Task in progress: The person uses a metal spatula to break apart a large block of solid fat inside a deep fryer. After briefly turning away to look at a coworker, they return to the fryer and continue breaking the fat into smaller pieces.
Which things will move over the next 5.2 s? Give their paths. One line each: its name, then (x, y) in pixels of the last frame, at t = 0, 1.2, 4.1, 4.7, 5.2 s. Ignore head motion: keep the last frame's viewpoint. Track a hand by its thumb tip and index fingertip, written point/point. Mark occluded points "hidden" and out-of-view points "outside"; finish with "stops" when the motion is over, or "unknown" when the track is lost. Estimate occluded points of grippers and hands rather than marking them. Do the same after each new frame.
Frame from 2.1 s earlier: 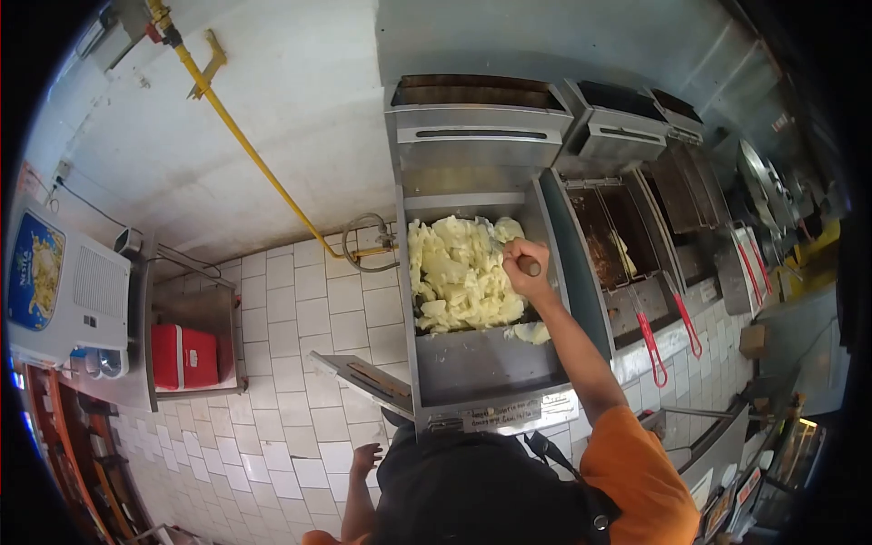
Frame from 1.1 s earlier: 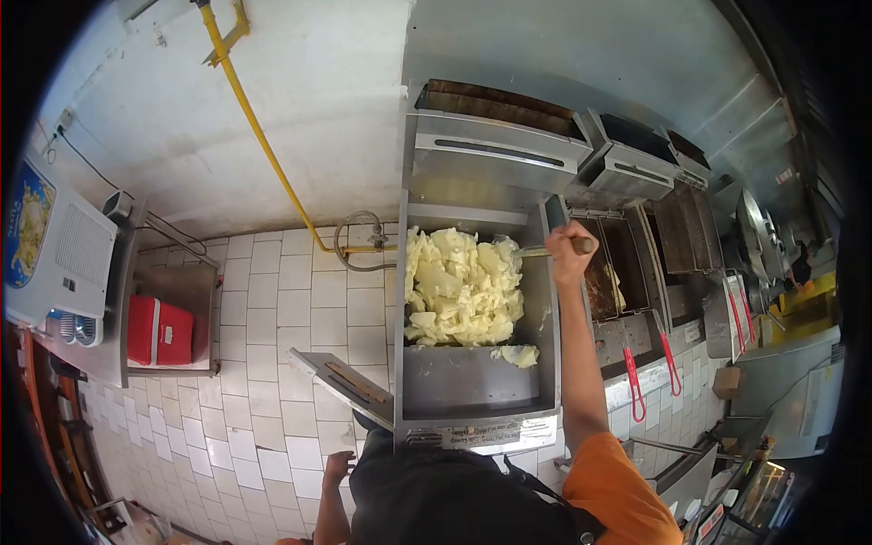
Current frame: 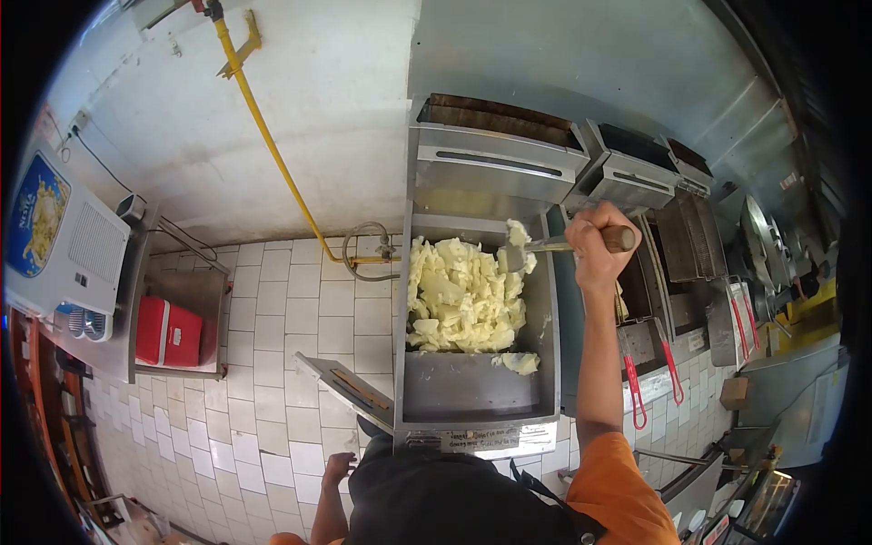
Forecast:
metal spatula with wooden handle: (553, 245) (498, 329) (548, 296) (538, 293) (593, 306)
left hand: (352, 462)/(355, 455) (344, 468)/(349, 463) (361, 427)/(363, 418) (349, 450)/(356, 448) (356, 452)/(362, 444)
right hand: (580, 225)/(592, 243) (485, 327)/(498, 336) (565, 278)/(574, 294) (546, 290)/(557, 305) (608, 285)/(617, 302)

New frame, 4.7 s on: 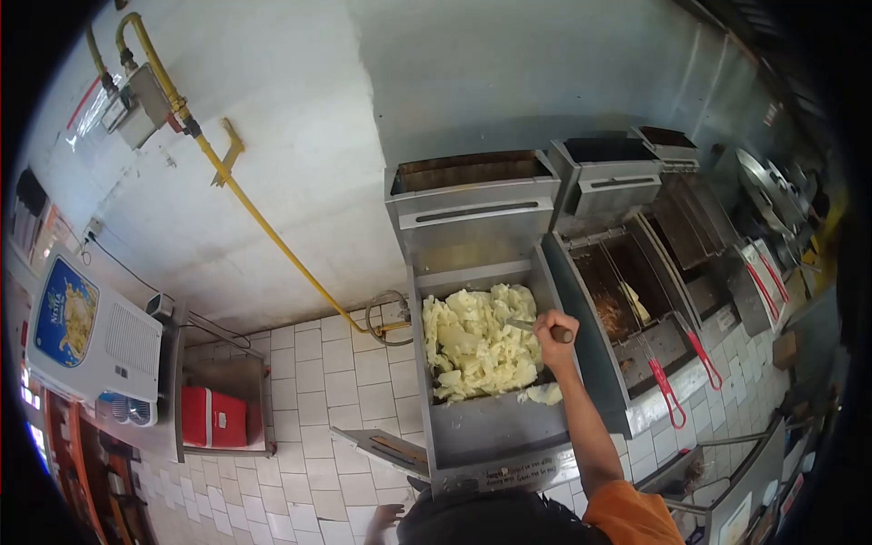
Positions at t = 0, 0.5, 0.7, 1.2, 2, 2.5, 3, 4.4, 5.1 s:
metal spatula with wooden handle: (533, 327) (566, 330) (552, 320) (481, 369) (517, 318) (499, 300) (484, 375) (540, 303) (541, 311)
left hand: (398, 504)/(405, 502) (404, 505)/(409, 497) (411, 510)/(413, 502) (399, 504)/(403, 498) (399, 514)/(404, 512) (393, 505)/(400, 500) (405, 517)/(409, 513) (391, 491)/(397, 486) (407, 531)/(410, 530)
right hand: (539, 322)/(554, 333) (576, 307)/(590, 321) (545, 307)/(555, 317) (475, 370)/(485, 370) (512, 291)/(528, 297) (486, 292)/(498, 295) (470, 374)/(482, 373) (532, 303)/(544, 307) (546, 305)/(560, 309)

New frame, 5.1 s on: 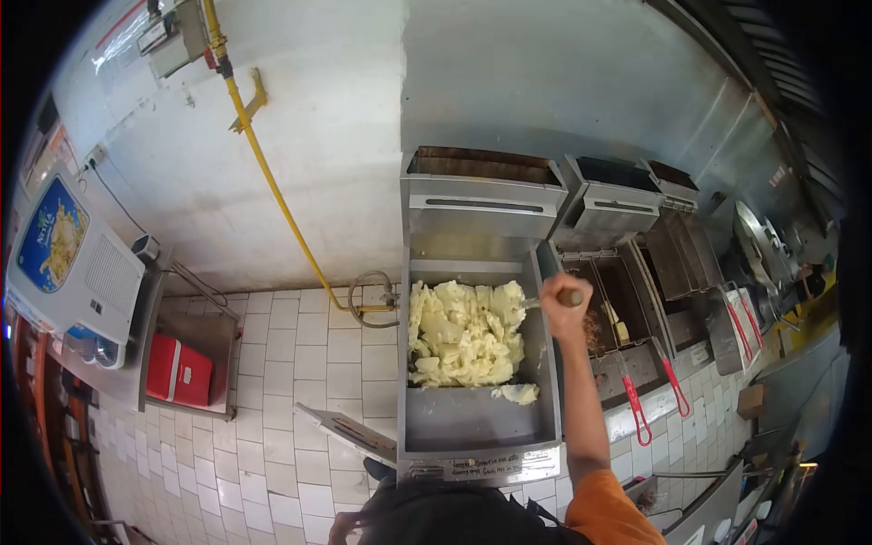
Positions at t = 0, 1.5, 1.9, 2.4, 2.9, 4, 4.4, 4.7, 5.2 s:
metal spatula with wooden handle: (538, 302) (489, 378) (521, 332) (523, 331) (538, 341) (486, 377) (503, 338) (525, 320) (522, 334)
left hand: (362, 514)/(365, 513) (373, 503)/(376, 493) (361, 494)/(366, 489) (367, 484)/(373, 480) (367, 499)/(371, 496) (357, 479)/(363, 477) (359, 498)/(364, 494) (356, 509)/(358, 504) (357, 479)/(363, 478)
right hand: (544, 297)/(556, 304) (478, 378)/(490, 379) (535, 321)/(545, 328) (540, 347)/(550, 352) (565, 340)/(576, 349) (480, 373)/(488, 374) (489, 343)/(499, 347) (520, 298)/(533, 306) (529, 324)/(535, 329)

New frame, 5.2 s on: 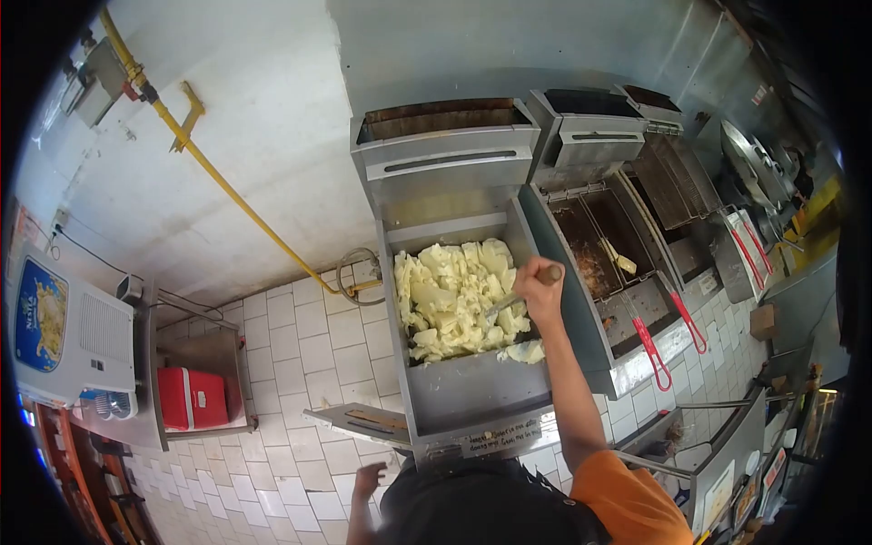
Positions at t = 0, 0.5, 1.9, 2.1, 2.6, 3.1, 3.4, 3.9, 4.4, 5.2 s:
metal spatula with wooden handle: (514, 297) (506, 288) (509, 313) (508, 333) (519, 283) (526, 305) (540, 260) (526, 252) (536, 254) (515, 270)
left hand: (380, 468)/(386, 465) (377, 480)/(383, 476) (388, 478)/(393, 474) (383, 475)/(389, 469) (386, 479)/(387, 470) (389, 452)/(392, 447) (390, 464)/(394, 460) (394, 461)/(398, 458) (395, 457)/(399, 453) (401, 456)/(406, 454)
right hand: (520, 285)/(527, 289) (496, 292)/(505, 295) (511, 312)/(524, 316) (516, 333)/(528, 339) (525, 277)/(539, 282) (536, 308)/(548, 310) (556, 295)/(569, 294) (537, 268)/(548, 274) (542, 263)/(555, 267) (514, 269)/(526, 271)

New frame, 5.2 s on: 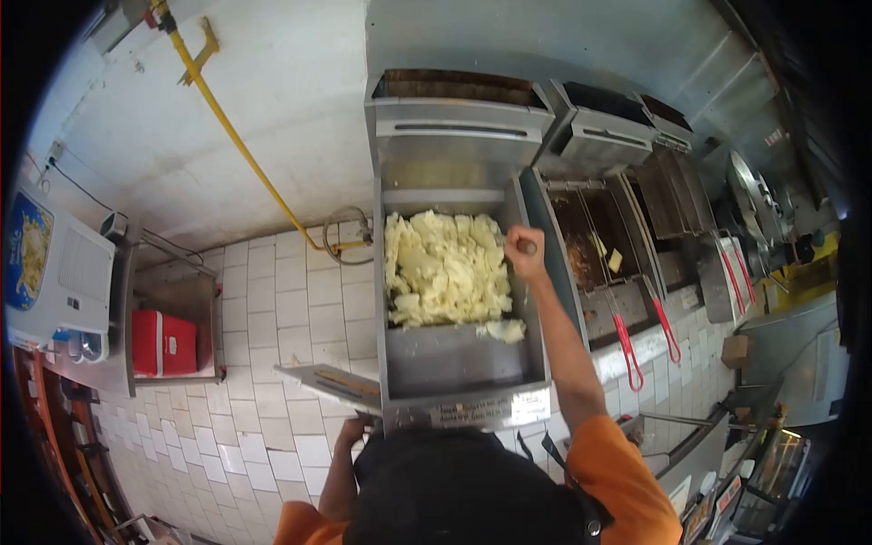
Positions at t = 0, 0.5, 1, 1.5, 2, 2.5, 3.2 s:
metal spatula with wooden handle: (510, 245) (514, 260) (497, 286) (500, 294) (542, 317) (492, 307) (527, 387)
left hand: (367, 420)/(373, 419) (355, 447)/(360, 445) (355, 414)/(360, 412) (353, 443)/(358, 443) (347, 449)/(351, 442) (344, 445)/(347, 439) (327, 453)/(332, 451)
right hand: (509, 244)/(521, 248) (525, 267)/(535, 270) (513, 268)/(523, 274) (502, 281)/(513, 288) (577, 302)/(593, 318) (496, 293)/(508, 299) (599, 401)/(601, 423)

